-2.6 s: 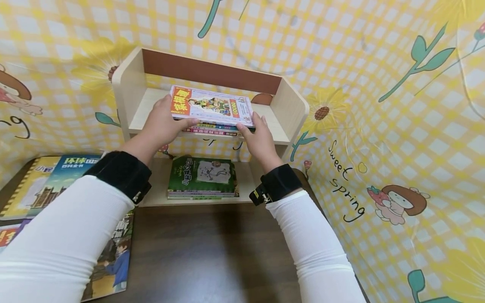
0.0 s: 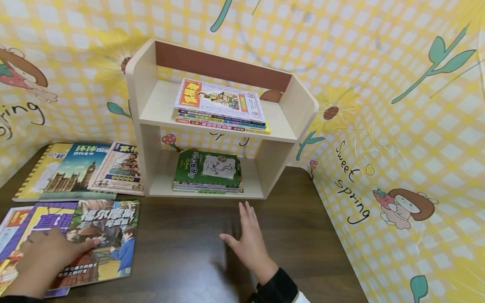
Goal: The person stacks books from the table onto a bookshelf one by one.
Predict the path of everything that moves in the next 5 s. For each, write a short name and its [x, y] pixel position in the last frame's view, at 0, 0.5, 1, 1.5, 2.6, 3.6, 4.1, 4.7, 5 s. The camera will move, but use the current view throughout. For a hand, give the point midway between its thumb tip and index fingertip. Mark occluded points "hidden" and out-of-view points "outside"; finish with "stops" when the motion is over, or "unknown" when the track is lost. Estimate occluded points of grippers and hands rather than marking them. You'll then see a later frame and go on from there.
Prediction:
Sherlock Holmes cartoon book: [99, 242] [103, 241] [108, 240] [113, 239] [183, 216] [193, 218] [195, 228] stops

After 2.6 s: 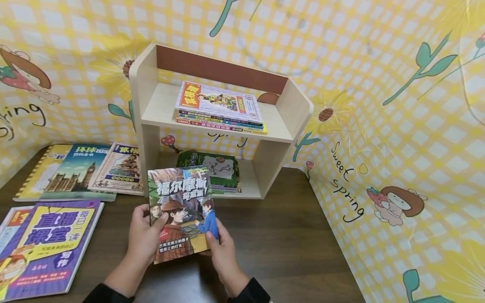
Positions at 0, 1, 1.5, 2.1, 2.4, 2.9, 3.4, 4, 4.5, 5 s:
Sherlock Holmes cartoon book: [183, 214] [192, 216] [194, 225] [197, 230] [196, 228] [194, 220] [194, 203] [195, 194] [196, 193] [203, 188]
left hand: [153, 209] [156, 221] [147, 212] [158, 222] [158, 221] [157, 218] [158, 209] [160, 200] [164, 197] [171, 194]
right hand: [204, 222] [217, 212] [222, 214] [223, 213] [221, 211] [222, 201] [228, 191] [219, 200] [218, 198] [221, 196]

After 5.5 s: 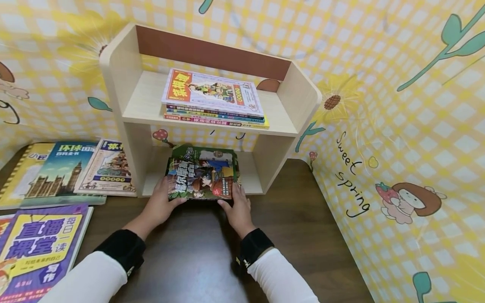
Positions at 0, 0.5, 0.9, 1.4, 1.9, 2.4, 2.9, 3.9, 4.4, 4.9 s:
Sherlock Holmes cartoon book: [201, 180] [202, 171] [204, 167] stops
cream book with blue title banner: [110, 167] [110, 167] [110, 167] [110, 167] [110, 167] [110, 167] [110, 167] [114, 169] [107, 165] [99, 161]
left hand: [169, 185] [175, 180] [177, 175] [176, 170] [174, 173] [143, 207] [83, 185] [88, 174] unknown
right hand: [220, 190] [220, 181] [220, 178] [222, 175] [223, 177] [217, 202] [203, 234] [204, 244] [209, 243] [212, 238]

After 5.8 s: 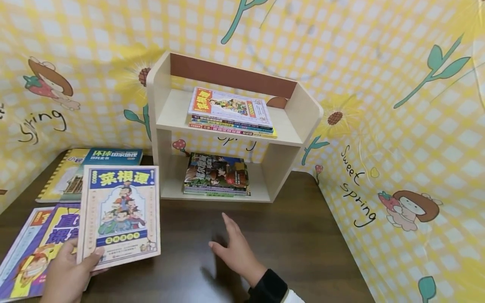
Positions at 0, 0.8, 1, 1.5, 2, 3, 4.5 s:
cream book with blue title banner: [120, 215] [199, 196] [204, 194] [207, 196] [207, 215] [211, 205] [221, 125]
left hand: [94, 240] [177, 221] [182, 217] [183, 208] [173, 191] [175, 201] [185, 129]
right hand: [210, 225] [214, 212] [218, 207] [226, 202] [229, 211] [236, 189] [250, 140]

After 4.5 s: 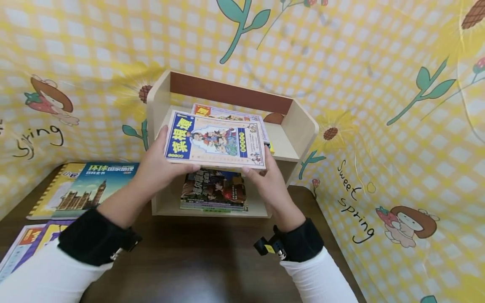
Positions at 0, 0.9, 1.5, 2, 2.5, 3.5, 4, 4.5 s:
cream book with blue title banner: [216, 140] [223, 126] [226, 123] stops
purple and yellow book: [49, 236] [49, 236] [49, 236] [49, 236] [49, 236] [49, 236] [40, 270] [41, 264]
left hand: [180, 143] [197, 127] [200, 123] [203, 123] [185, 122] [35, 267] [21, 274] [29, 253]
right hand: [244, 154] [250, 138] [254, 133] [252, 133] [256, 140] [206, 226] [206, 233] [204, 234]

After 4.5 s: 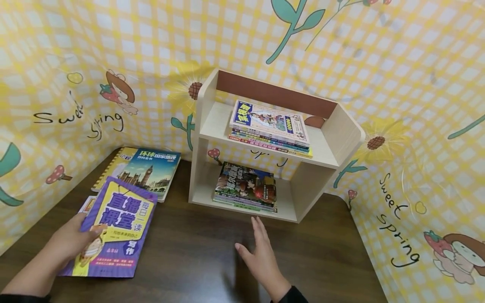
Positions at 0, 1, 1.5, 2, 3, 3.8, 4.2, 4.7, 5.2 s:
purple and yellow book: [112, 228] [228, 215] [231, 215] [233, 221] [238, 241] [239, 229] [241, 225] [241, 207] [243, 200]
left hand: [94, 219] [202, 211] [205, 212] [203, 212] [198, 219] [201, 217] [203, 216] [203, 207] [208, 200]
right hand: [236, 228] [243, 223] [248, 222] [251, 222] [254, 232] [256, 217] [261, 210] [264, 207] [257, 211]

